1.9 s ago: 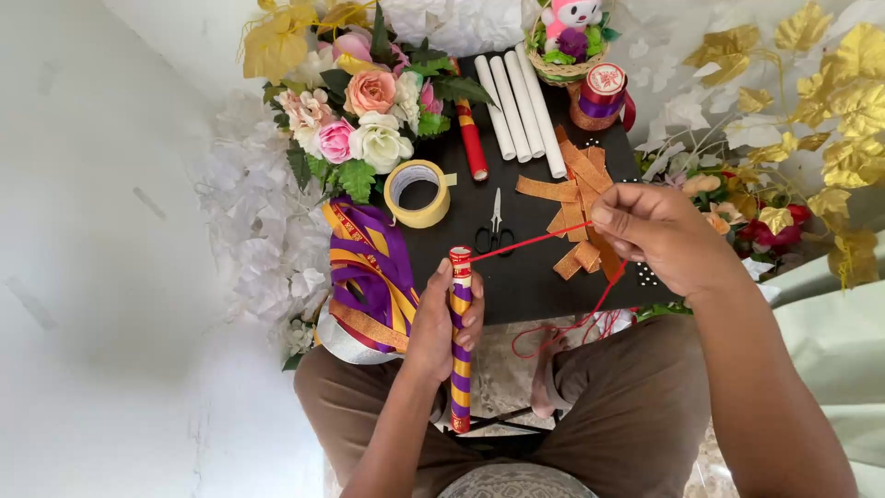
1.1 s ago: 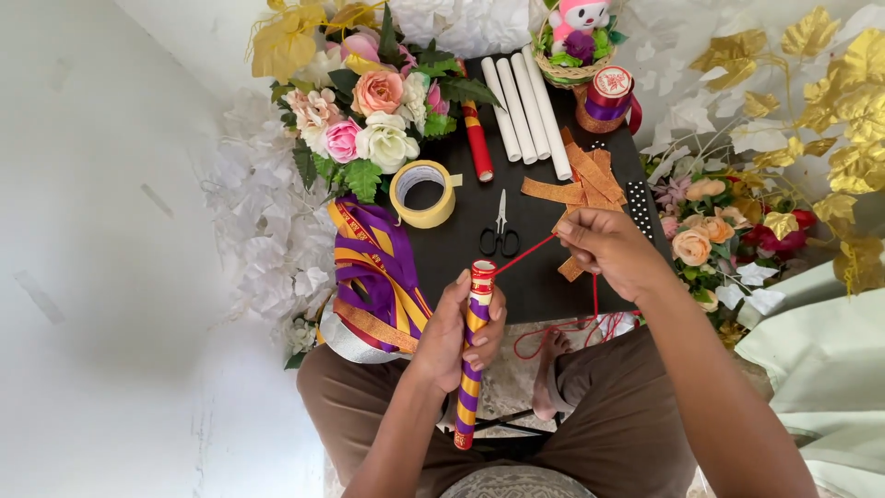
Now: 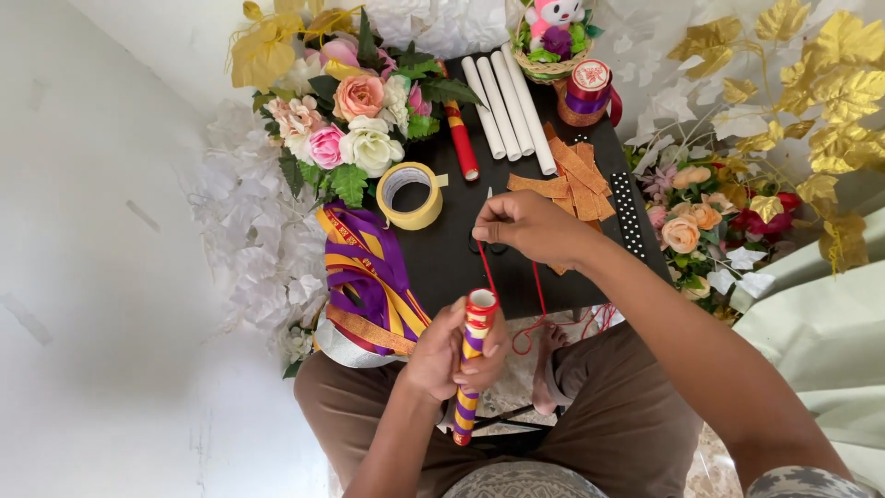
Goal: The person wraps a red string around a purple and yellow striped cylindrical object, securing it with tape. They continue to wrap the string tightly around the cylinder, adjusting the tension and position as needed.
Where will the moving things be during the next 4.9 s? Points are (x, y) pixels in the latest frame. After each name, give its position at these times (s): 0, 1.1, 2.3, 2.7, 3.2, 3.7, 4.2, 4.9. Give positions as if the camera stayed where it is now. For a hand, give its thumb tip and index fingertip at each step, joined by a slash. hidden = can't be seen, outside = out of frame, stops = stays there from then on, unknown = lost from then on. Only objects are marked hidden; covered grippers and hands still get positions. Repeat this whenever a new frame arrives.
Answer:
purple and yellow striped tube: (472, 362) (464, 378) (471, 359) (463, 351) (445, 335) (433, 327) (434, 325) (434, 320)
red string: (536, 282) (524, 284) (540, 282) (544, 286) (526, 311) (519, 296) (530, 286) (524, 287)
left hand: (462, 295)/(493, 352) (434, 327)/(454, 388) (557, 332)/(551, 344) (540, 320)/(531, 329) (508, 288)/(503, 305) (487, 268)/(486, 293) (484, 266)/(485, 286) (465, 258)/(475, 290)
right hand: (476, 228)/(483, 241) (449, 230)/(460, 247) (486, 234)/(510, 253) (502, 253)/(526, 265) (518, 276)/(533, 285) (532, 299)/(535, 308) (546, 291)/(549, 298) (534, 295)/(537, 299)

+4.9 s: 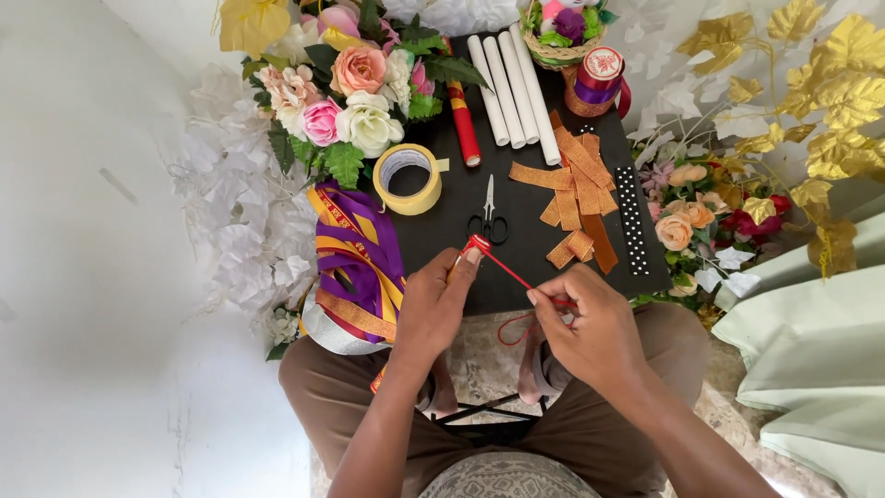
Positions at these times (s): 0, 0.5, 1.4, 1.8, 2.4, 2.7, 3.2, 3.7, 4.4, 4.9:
purple and yellow striped tube: (430, 314) (448, 316) (459, 333) (464, 340) (465, 340) (468, 346) (471, 348) (472, 351) (460, 343) (448, 330)
red string: (526, 285) (537, 282) (543, 267) (544, 261) (554, 259) (546, 259) (551, 260) (532, 324) (571, 312) (541, 316)
left hand: (466, 252)/(473, 284) (461, 247)/(480, 285) (462, 246)/(492, 292) (464, 252)/(495, 300) (459, 252)/(491, 300) (462, 257)/(494, 307) (466, 256)/(496, 305) (485, 271)/(507, 326) (539, 312)/(527, 323) (519, 286)/(506, 297)
right hand: (536, 294)/(539, 298) (527, 278)/(530, 281) (525, 262)/(528, 263) (521, 257)/(525, 259) (530, 256)/(533, 260) (520, 254)/(522, 257) (523, 255)/(526, 257) (509, 263)/(506, 267) (538, 272)/(560, 280) (536, 283)/(540, 287)

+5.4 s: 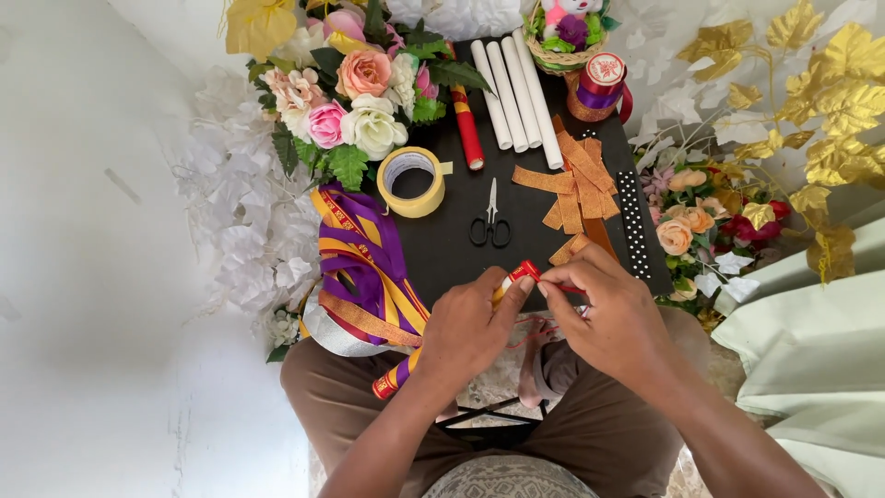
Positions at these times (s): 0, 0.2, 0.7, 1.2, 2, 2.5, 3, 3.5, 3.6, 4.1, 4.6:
purple and yellow striped tube: (456, 329) (456, 329) (469, 334) (477, 342) (479, 353) (481, 355) (483, 361) (485, 363) (486, 356) (473, 339) (488, 342)
red string: (564, 289) (569, 298) (524, 322) (528, 321) (539, 324) (539, 324) (550, 317) stops
left hand: (522, 281)/(512, 298) (517, 279)/(510, 300) (509, 271)/(512, 310) (508, 265)/(520, 309) (496, 271)/(516, 318) (494, 273)/(516, 320) (497, 280)/(517, 330) (489, 272)/(540, 324) (477, 271)/(536, 299) (493, 285)/(514, 304) (496, 286)/(525, 314)
right hand: (543, 287)/(545, 284) (543, 290)/(545, 285) (535, 282)/(536, 279) (534, 282)/(537, 283) (532, 285)/(533, 291) (533, 288)/(533, 285) (527, 288)/(518, 285) (527, 280)/(520, 285) (533, 268)/(526, 275) (532, 266)/(517, 258) (533, 267)/(521, 259)

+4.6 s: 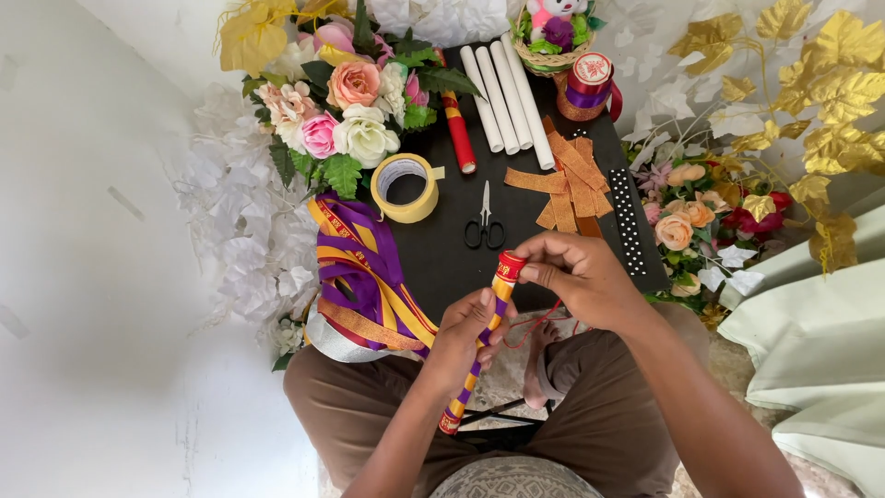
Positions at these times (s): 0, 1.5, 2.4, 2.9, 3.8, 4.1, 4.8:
purple and yellow striped tube: (481, 343) (466, 335) (461, 341) (458, 337) (460, 340) (462, 340) (455, 342)
red string: (545, 315) (538, 312) (526, 315) (526, 314) (512, 324) stops
left hand: (487, 288)/(517, 314) (482, 288)/(506, 298) (474, 271)/(497, 306) (482, 280)/(494, 285) (471, 268)/(495, 299) (472, 268)/(495, 299) (470, 269)/(487, 299)
right hand: (523, 268)/(510, 260) (513, 266)/(498, 261) (504, 271)/(489, 260) (505, 265)/(491, 260) (498, 266)/(496, 260) (497, 265)/(495, 259) (495, 270)/(494, 276)

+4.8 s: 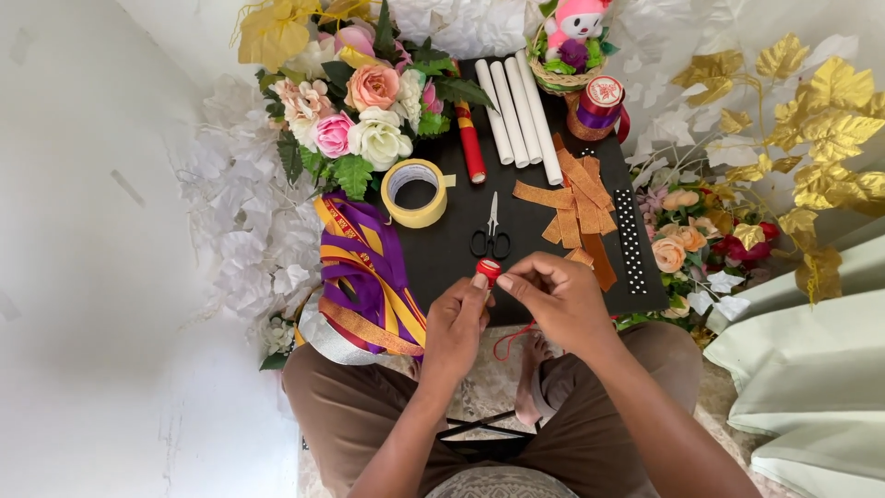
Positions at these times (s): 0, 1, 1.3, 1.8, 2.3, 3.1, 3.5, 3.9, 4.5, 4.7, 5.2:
purple and yellow striped tube: (460, 349) (470, 358) (473, 361) (471, 348) (474, 356) (479, 356) (468, 347) (473, 350) (479, 355) (478, 350) (469, 316)
left hand: (479, 277)/(493, 308) (482, 279)/(504, 314) (483, 281)/(511, 313) (487, 287)/(500, 286) (485, 286)/(508, 289) (487, 287)/(516, 303) (510, 305)/(495, 291) (505, 303)/(501, 294) (507, 302)/(512, 299) (508, 299)/(513, 289) (485, 306)/(487, 315)
right hand: (506, 280)/(504, 285) (507, 282)/(505, 263) (501, 281)/(491, 273) (508, 265)/(496, 250) (518, 270)/(502, 250) (516, 277)/(502, 268) (517, 264)/(506, 257) (523, 268)/(506, 253) (524, 269)/(510, 259) (524, 266)/(512, 259) (543, 255)/(532, 249)

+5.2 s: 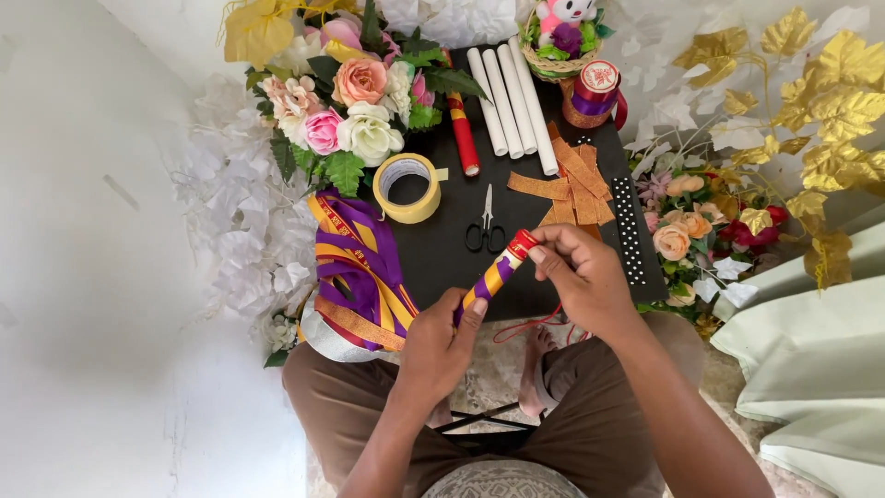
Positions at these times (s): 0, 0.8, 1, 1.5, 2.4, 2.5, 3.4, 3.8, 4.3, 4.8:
purple and yellow striped tube: (462, 313) (471, 317) (473, 317) (481, 330) (477, 333) (478, 335) (469, 345) (470, 347) (473, 358) (466, 345)
left hand: (477, 302)/(481, 311) (475, 305)/(491, 329) (477, 305)/(493, 333) (476, 304)/(498, 340) (483, 305)/(491, 344) (483, 305)/(492, 345) (495, 298)/(513, 315) (486, 285)/(509, 314) (484, 285)/(512, 323) (491, 290)/(509, 304)
right hand: (536, 249)/(525, 243) (535, 255)/(522, 240) (536, 253)/(523, 240) (541, 260)/(525, 258) (532, 268)/(517, 262) (534, 267)/(518, 263) (527, 273)/(515, 281) (519, 271)/(503, 271) (518, 276)/(503, 274) (523, 271)/(512, 279)

